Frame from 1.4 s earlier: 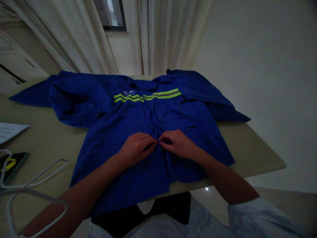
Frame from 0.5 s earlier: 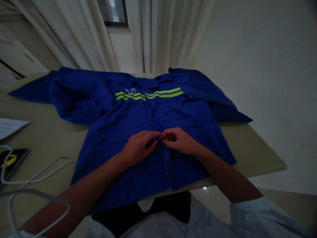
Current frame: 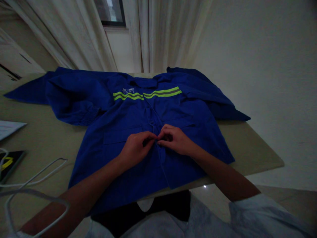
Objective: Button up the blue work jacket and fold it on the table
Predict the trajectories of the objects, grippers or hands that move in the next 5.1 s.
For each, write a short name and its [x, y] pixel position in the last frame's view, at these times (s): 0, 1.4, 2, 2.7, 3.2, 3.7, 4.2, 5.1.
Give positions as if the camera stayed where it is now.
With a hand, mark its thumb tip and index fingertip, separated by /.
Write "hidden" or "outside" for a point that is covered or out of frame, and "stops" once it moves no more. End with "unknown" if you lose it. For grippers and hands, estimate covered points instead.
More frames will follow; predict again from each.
left hand: [153, 140]/[157, 139] [153, 144]/[157, 140] [152, 139]/[154, 139] [152, 139]/[156, 139] [152, 139]/[153, 141] [153, 141]/[152, 144] [146, 143]/[154, 146] [146, 141]/[157, 145]
right hand: [157, 143]/[158, 141] [157, 142]/[158, 141] [159, 141]/[157, 141] [159, 140]/[159, 140] [159, 141]/[158, 140] [160, 144]/[158, 145] [158, 148]/[157, 143] [162, 148]/[160, 148]

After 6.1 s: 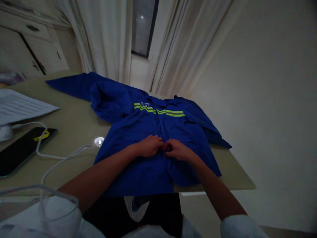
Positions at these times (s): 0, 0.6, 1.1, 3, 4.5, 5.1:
blue work jacket with yellow chest stripes: [159, 130] [158, 128] [157, 129] [148, 134] [149, 136] [157, 137]
left hand: [156, 147]/[162, 150] [155, 147]/[162, 152] [154, 147]/[159, 152] [127, 96]/[122, 91] [122, 92]/[126, 98] unknown
right hand: [166, 154]/[165, 150] [164, 157]/[165, 151] [163, 156]/[163, 152] [202, 121]/[197, 120] [155, 126]/[155, 119] [210, 157]/[211, 153]

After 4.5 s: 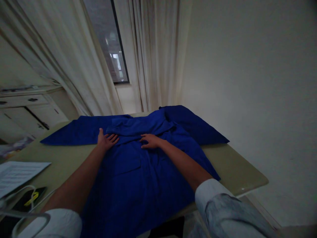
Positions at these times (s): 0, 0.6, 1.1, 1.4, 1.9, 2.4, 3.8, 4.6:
blue work jacket with yellow chest stripes: [144, 157] [148, 157] [148, 158] [145, 150] [140, 140] [137, 145] [147, 164] [195, 125]
right hand: [142, 147]/[140, 141] [204, 162]/[207, 156] [209, 169]/[210, 157] unknown

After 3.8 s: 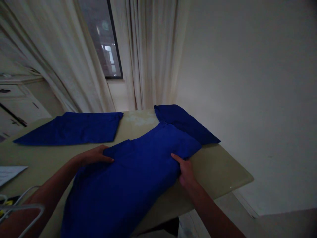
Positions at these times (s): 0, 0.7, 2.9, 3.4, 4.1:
blue work jacket with yellow chest stripes: [141, 165] [189, 125] stops
blue work jacket with yellow-striped pockets: [77, 129] [77, 129] [126, 181] [136, 157] [138, 175]
left hand: [115, 159]/[115, 156] [146, 131]/[138, 123] [94, 144]/[93, 144] [129, 172]/[132, 160] outside
right hand: [172, 153]/[177, 148] [176, 120]/[182, 118] [153, 136]/[157, 127] [157, 138]/[159, 129] [160, 166]/[158, 156]

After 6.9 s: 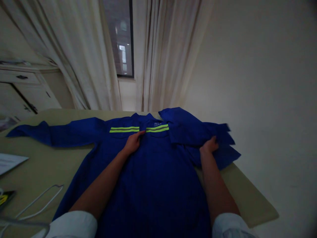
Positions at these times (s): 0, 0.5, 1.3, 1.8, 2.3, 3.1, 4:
blue work jacket with yellow-striped pockets: [144, 169] [137, 172] stops
left hand: [139, 140]/[145, 132] [145, 140]/[145, 128] [140, 139]/[147, 135] [140, 139]/[147, 136] [149, 144]/[150, 140] [147, 143]/[149, 140] [151, 237]/[161, 203]
right hand: [207, 132]/[208, 130] [127, 181]/[125, 167] [137, 182]/[136, 167] [145, 177]/[140, 172] [144, 177]/[141, 173] [142, 180]/[138, 175] [139, 177]/[145, 175]

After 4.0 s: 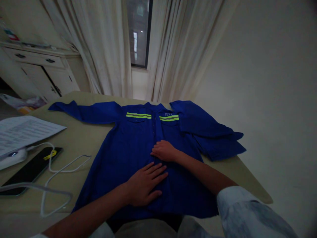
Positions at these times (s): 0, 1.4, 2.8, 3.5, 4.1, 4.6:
blue work jacket with yellow-striped pockets: [150, 148] [150, 148] [150, 148] [150, 153] [149, 151] [146, 155]
left hand: [161, 195]/[170, 174] [156, 220]/[170, 194] [154, 134]/[157, 134] [150, 107]/[146, 106] [160, 119]/[162, 116] [147, 136]/[147, 130]
right hand: [151, 154]/[156, 154] [149, 156]/[155, 158] [147, 127]/[150, 121] [143, 131]/[148, 125] [144, 131]/[148, 127] [209, 119]/[213, 120]

